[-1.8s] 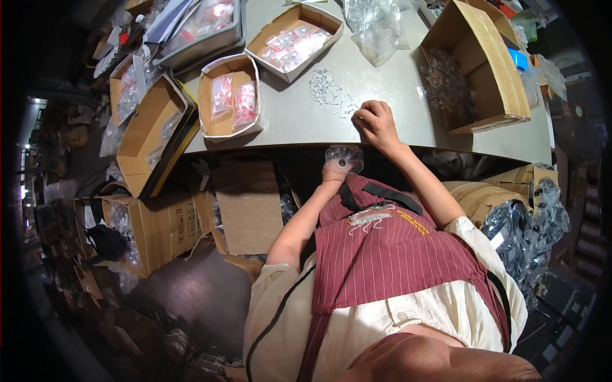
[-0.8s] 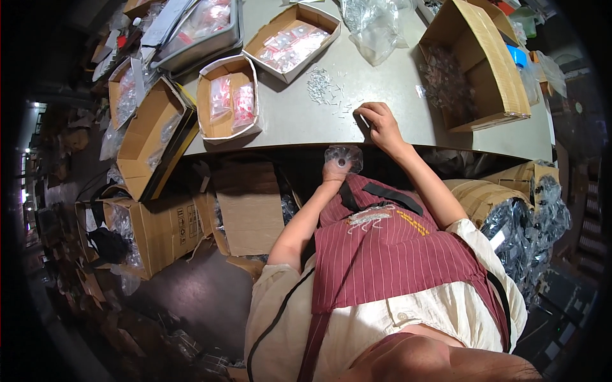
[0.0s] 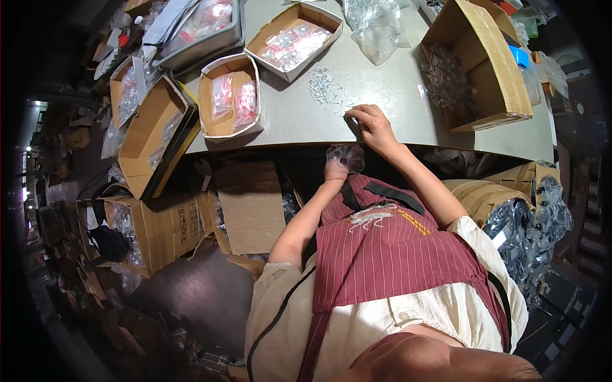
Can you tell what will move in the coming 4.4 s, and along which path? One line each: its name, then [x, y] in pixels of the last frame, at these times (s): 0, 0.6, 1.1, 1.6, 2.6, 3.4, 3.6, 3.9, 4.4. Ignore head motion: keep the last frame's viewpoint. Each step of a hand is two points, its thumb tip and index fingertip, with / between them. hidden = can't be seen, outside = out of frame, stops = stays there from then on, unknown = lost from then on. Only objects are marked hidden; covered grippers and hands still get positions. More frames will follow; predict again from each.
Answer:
right hand: [361, 122]/[349, 112] [356, 126]/[343, 116] [363, 122]/[350, 112] [356, 153]/[346, 149] [353, 108]/[349, 101] [367, 126]/[360, 123] [366, 110]/[358, 103] [361, 98]/[349, 84] [362, 114]/[350, 103]

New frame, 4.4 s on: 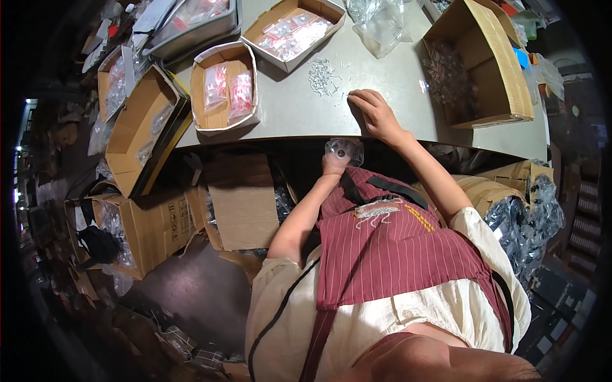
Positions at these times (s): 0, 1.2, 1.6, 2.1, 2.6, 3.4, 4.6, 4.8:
small clear bag of screws: hidden hidden hidden hidden hidden hidden [315, 159] [337, 111]
left hand: [351, 151]/[343, 149] [351, 152]/[342, 150] [351, 153]/[342, 151] [350, 150]/[342, 146] [352, 151]/[344, 149] [351, 150]/[345, 148] [328, 141]/[319, 154] [356, 99]/[344, 111]
right hand: [362, 108]/[350, 96] [362, 101]/[345, 89] [371, 101]/[357, 92] [360, 114]/[351, 106] [359, 101]/[351, 94] [366, 146]/[351, 138] [380, 134]/[371, 133] [389, 123]/[380, 120]

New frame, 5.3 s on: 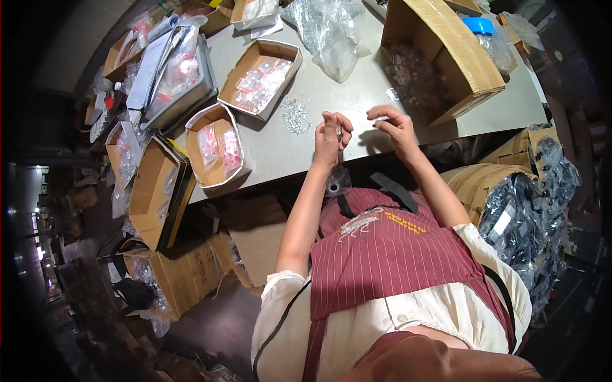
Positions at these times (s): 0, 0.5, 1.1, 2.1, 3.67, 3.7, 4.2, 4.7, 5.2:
small clear bag of screws: [338, 133] [337, 145] [336, 144] [366, 130] hidden hidden hidden hidden hidden
small clear zip bag: hidden hidden hidden hidden [346, 124] [350, 124] [346, 143] [342, 149] [343, 151]
left hand: [328, 111]/[348, 128] [317, 118]/[350, 133] [332, 137]/[331, 139] [345, 135]/[344, 138] [331, 111]/[330, 103] [339, 117]/[338, 111] [338, 140]/[335, 138] [334, 138]/[327, 136] [342, 145]/[339, 144]
right hand: [376, 125]/[368, 120] [346, 138]/[340, 130] [342, 135]/[340, 127] [375, 113]/[374, 121] [351, 128]/[349, 115] [350, 130]/[348, 119] [349, 145]/[349, 147] [346, 152]/[358, 154] [347, 153]/[353, 155]

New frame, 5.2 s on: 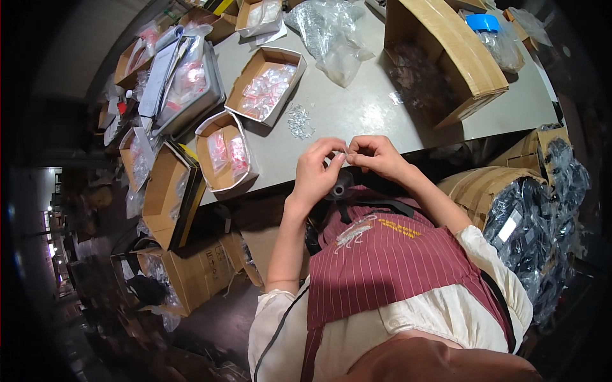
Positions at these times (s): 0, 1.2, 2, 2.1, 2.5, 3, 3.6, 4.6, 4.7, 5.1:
small clear zip bag: [344, 157] [350, 165] [343, 162] [344, 161] [342, 162] [343, 165] [341, 170] [342, 160] [342, 164] [343, 170]
left hand: [343, 151]/[340, 149] [344, 163]/[339, 163] [338, 156]/[338, 156] [338, 156]/[340, 155] [336, 159]/[338, 155] [338, 162]/[337, 162] [340, 166]/[336, 170] [346, 168]/[335, 155] [346, 169]/[336, 158] [345, 172]/[345, 170]
right hand: [349, 159]/[355, 160] [345, 171]/[357, 168] [347, 159]/[340, 154] [349, 157]/[341, 154] [348, 157]/[340, 154] [345, 168]/[336, 154] [346, 168]/[348, 164] [352, 154]/[350, 148] [355, 163]/[349, 153] [347, 175]/[349, 167]

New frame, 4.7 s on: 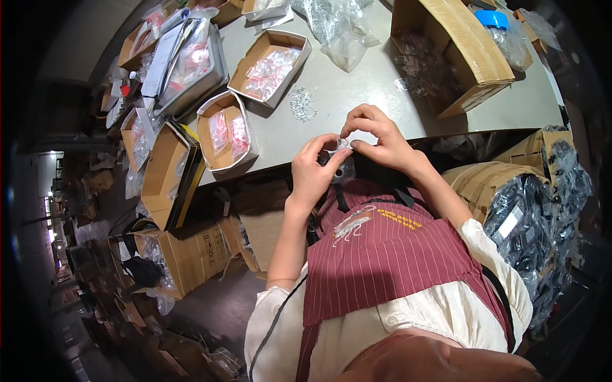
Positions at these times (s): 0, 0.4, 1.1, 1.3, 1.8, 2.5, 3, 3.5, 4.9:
left hand: [347, 151]/[337, 139] [345, 154]/[346, 152] [333, 145]/[336, 152] [326, 144]/[328, 146] [336, 159]/[329, 158] [311, 175]/[302, 188] [336, 182]/[328, 189] [323, 183]/[318, 185] [362, 170]/[353, 173]
right hand: [356, 145]/[351, 135] [348, 157]/[350, 149] [348, 153]/[350, 150] [348, 149]/[347, 147] [336, 174]/[331, 168] [323, 97]/[321, 78] [311, 123]/[300, 103] [331, 181]/[313, 184] [375, 185]/[357, 176]

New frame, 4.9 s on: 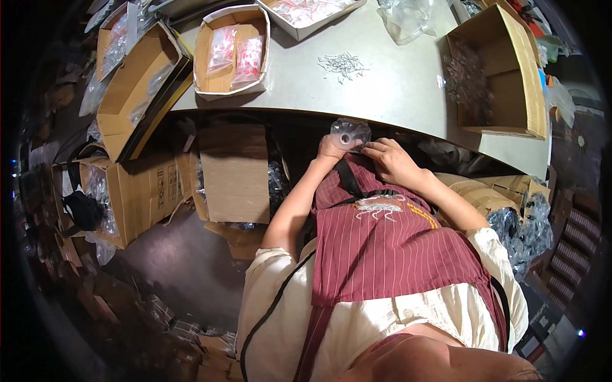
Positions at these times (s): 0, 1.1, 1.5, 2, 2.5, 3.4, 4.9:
left hand: [359, 142]/[347, 141] [365, 138]/[354, 123] [362, 139]/[354, 133] [361, 138]/[353, 131] [362, 138]/[353, 132] [357, 138]/[350, 136] [356, 135]/[348, 134]
right hand: [380, 165]/[364, 149] [343, 113]/[353, 75] [355, 127]/[360, 90] [389, 98]/[387, 81] [381, 93]/[376, 82] [388, 95]/[373, 80] [385, 102]/[384, 97]

